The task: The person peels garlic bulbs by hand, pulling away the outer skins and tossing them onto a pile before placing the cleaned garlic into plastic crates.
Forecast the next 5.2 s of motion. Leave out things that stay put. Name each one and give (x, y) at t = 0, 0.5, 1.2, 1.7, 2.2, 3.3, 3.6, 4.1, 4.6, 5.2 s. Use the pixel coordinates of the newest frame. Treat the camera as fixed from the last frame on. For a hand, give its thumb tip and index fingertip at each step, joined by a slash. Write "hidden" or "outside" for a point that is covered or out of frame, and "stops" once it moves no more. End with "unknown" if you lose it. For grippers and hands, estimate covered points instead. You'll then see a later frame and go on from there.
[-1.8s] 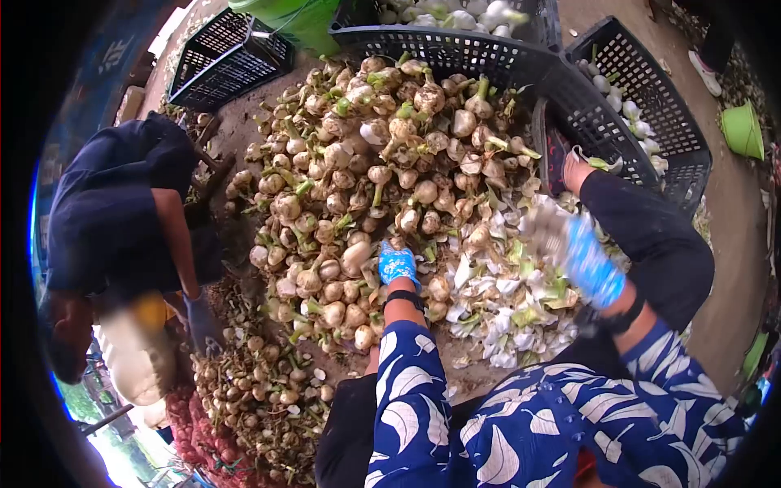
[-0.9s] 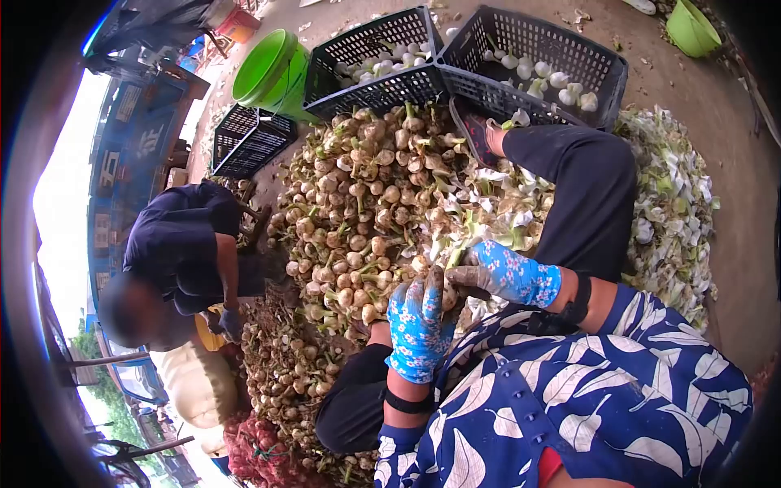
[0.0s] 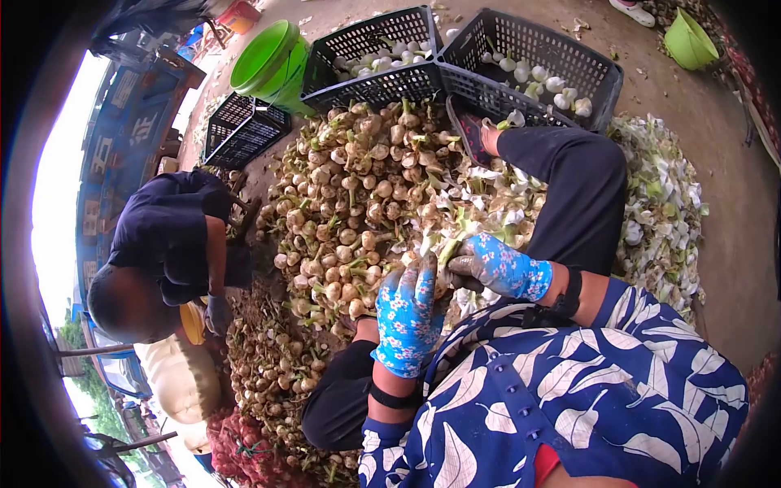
garlic bulb with green stem: (439, 281) (431, 271) (369, 246) hidden hidden hidden hidden hidden hidden hidden
small garlic bulb: hidden hidden hidden hidden (421, 226) (421, 267) (423, 249) (413, 274) (423, 278) (387, 257)
left hand: (445, 296)/(432, 254) (426, 261)/(418, 256) (345, 253)/(354, 244) (421, 200)/(420, 178) (429, 233)/(415, 218) (414, 273)/(425, 254) (407, 262)/(407, 238) (382, 256)/(417, 251) (395, 259)/(416, 247) (350, 242)/(383, 220)
right hand: (446, 266)/(443, 276) (449, 287)/(445, 289) (496, 236)/(493, 241) (485, 244)/(482, 235) (433, 217)/(436, 220) (454, 265)/(449, 271) (437, 277)/(435, 281) (470, 255)/(466, 243) (437, 264)/(434, 258) (433, 260)/(417, 240)

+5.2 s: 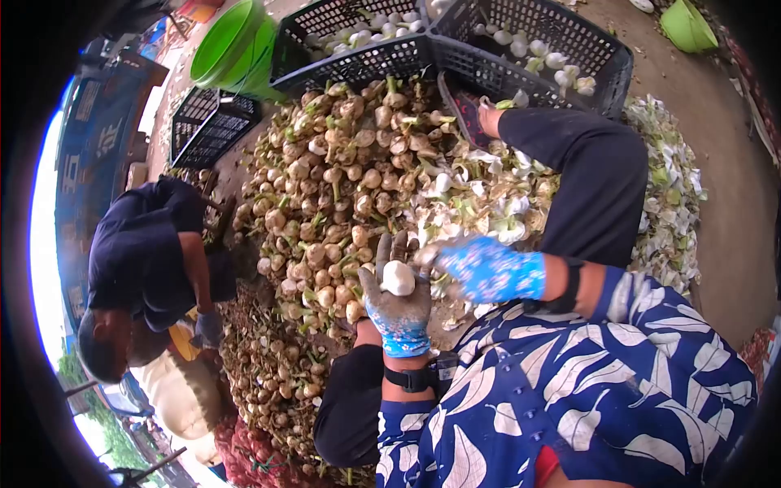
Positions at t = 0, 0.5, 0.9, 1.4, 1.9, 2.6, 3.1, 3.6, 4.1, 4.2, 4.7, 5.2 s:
white peeled garlic bulb: (442, 183) (448, 112) (453, 43) hidden hidden hidden hidden hidden hidden hidden hidden hidden
heap of garlic skins: (488, 210) (488, 210) (488, 210) (527, 221) (553, 230) (590, 235) hidden hidden hidden hidden hidden hidden
large garlic bulb with stem: hidden hidden hidden hidden hidden hidden hidden hidden (459, 230) (461, 227) (505, 243) (458, 259)
left hand: (352, 265)/(387, 231) (408, 84)/(409, 65) (404, 205)/(403, 206) (411, 213)/(410, 212) (443, 229)/(441, 230) (450, 255)/(453, 251) (411, 293)/(409, 292) (407, 250)/(403, 251) (449, 258)/(429, 231) (473, 255)/(438, 220) (512, 259)/(513, 229) (435, 258)/(444, 245)
right hand: (452, 278)/(432, 255) (443, 190)/(442, 187) (464, 62)/(447, 47) (507, 179)/(500, 169) (568, 260)/(564, 256) (565, 187)/(562, 181) (532, 189)/(526, 171) (649, 265)/(649, 237) (459, 262)/(438, 226) (475, 256)/(445, 219) (518, 229)/(505, 223) (494, 249)/(477, 248)

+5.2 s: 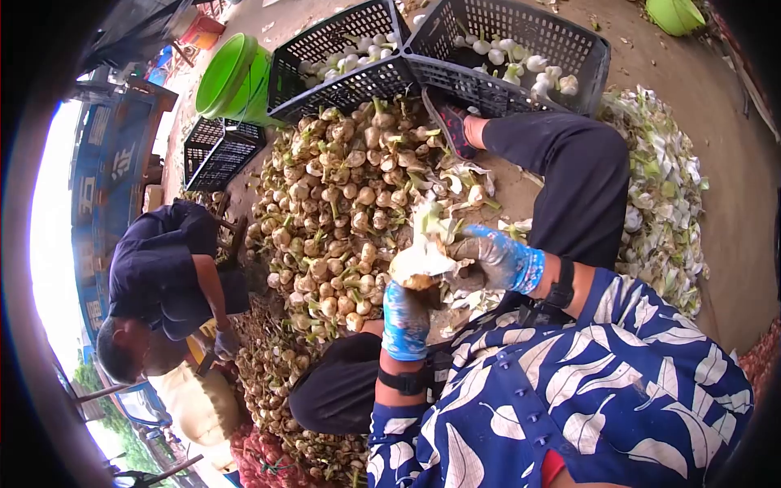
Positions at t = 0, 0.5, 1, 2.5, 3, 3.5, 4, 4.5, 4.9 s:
large garlic bulb with stem: (417, 267) (428, 270) (345, 260) hidden hidden hidden hidden hidden hidden
garlic bulb with green stem: hidden hidden hidden (408, 298) (387, 289) (416, 293) (411, 192) hidden hidden
left hand: (398, 267)/(410, 255) (403, 274)/(406, 272) (318, 276)/(331, 265) (420, 314)/(396, 287) (361, 304)/(350, 291) (398, 272)/(420, 263) (394, 254)/(418, 249) (484, 233)/(480, 234) (478, 245)/(479, 245)
right hand: (445, 257)/(432, 257) (449, 227)/(449, 221) (497, 267)/(497, 263) (421, 294)/(408, 285) (414, 289)/(412, 300) (423, 301)/(419, 286) (418, 206)/(415, 203) (466, 170)/(453, 157) (486, 181)/(479, 168)

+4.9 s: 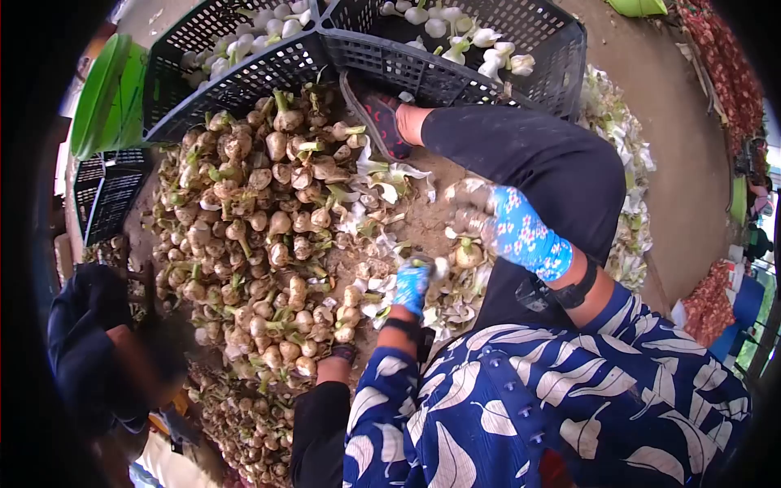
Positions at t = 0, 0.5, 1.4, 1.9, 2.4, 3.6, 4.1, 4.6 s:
garlic bulb with green stem: (430, 267) (375, 355) (304, 404) hidden hidden hidden hidden hidden
garlic bulb with green stem: (467, 255) (467, 255) hidden hidden hidden (345, 374) (376, 417) (102, 320)
left hand: (429, 266)/(429, 263) (396, 374)/(400, 370) (281, 433)/(281, 417) (363, 313)/(349, 298) (401, 339)/(387, 323) (319, 412)/(312, 388) (336, 452)/(327, 427) (158, 436)/(123, 369)
right hand: (463, 223)/(449, 201) (414, 354)/(418, 337) (487, 338)/(475, 325) (458, 258)/(451, 254) (450, 267)/(444, 264) (376, 389)/(370, 387) (405, 338)/(396, 328) (426, 318)/(429, 286)

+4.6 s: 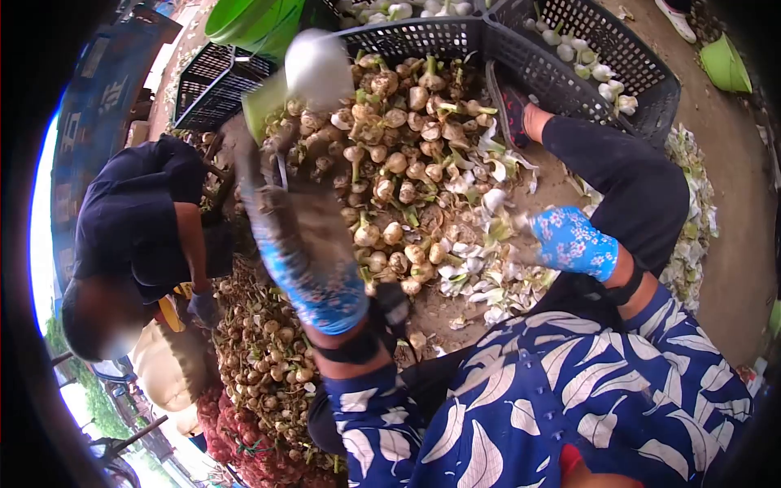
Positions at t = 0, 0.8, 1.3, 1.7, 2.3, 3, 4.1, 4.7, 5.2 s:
garlic bulb with green stem: hidden hidden (444, 266) (454, 301) (464, 300) (383, 239) hidden hidden hidden
garlic bulb with long stem: hidden hidden hidden hidden hidden hidden (435, 279) (440, 280) (452, 287)
left hand: (269, 195)/(263, 139) (436, 262)/(442, 241) (460, 278)/(429, 244) (460, 318)/(449, 288) (458, 292)/(453, 281) (338, 252)/(358, 223) (466, 296)/(433, 270) (467, 302)/(452, 264) (471, 274)/(456, 263)
right hand: (524, 257)/(532, 233) (478, 234)/(468, 219) (448, 253)/(452, 247) (476, 292)/(463, 286) (494, 315)/(480, 297) (518, 274)/(515, 255) (452, 269)/(472, 271) (479, 277)/(482, 289) (495, 271)/(486, 289)

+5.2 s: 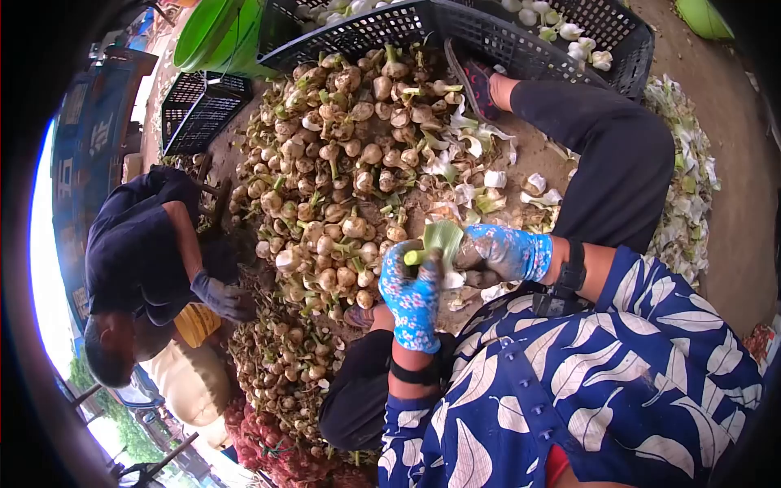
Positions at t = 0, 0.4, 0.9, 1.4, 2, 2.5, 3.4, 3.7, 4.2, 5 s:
garlic bulb with long stem: (433, 268) (387, 276) (284, 55) (372, 60) stops
garlic bulb with green stem: hidden hidden hidden (358, 223) (412, 258) (427, 252) (362, 287) (348, 232) hidden hidden
left hand: (434, 254)/(419, 244) (333, 281)/(353, 260) (262, 182)/(242, 162) (371, 227)/(346, 217) (421, 269)/(403, 241) (391, 265)/(415, 234) (336, 292)/(340, 272) (323, 241)/(326, 223) (391, 222)/(373, 201) (452, 285)/(426, 249)
right hand: (459, 247)/(454, 268) (479, 299)/(473, 291) (488, 246)/(477, 236) (419, 204)/(415, 211) (430, 252)/(421, 246) (463, 238)/(452, 253) (507, 302)/(511, 294) (508, 233)/(506, 209) (482, 230)/(482, 214) (448, 247)/(465, 262)

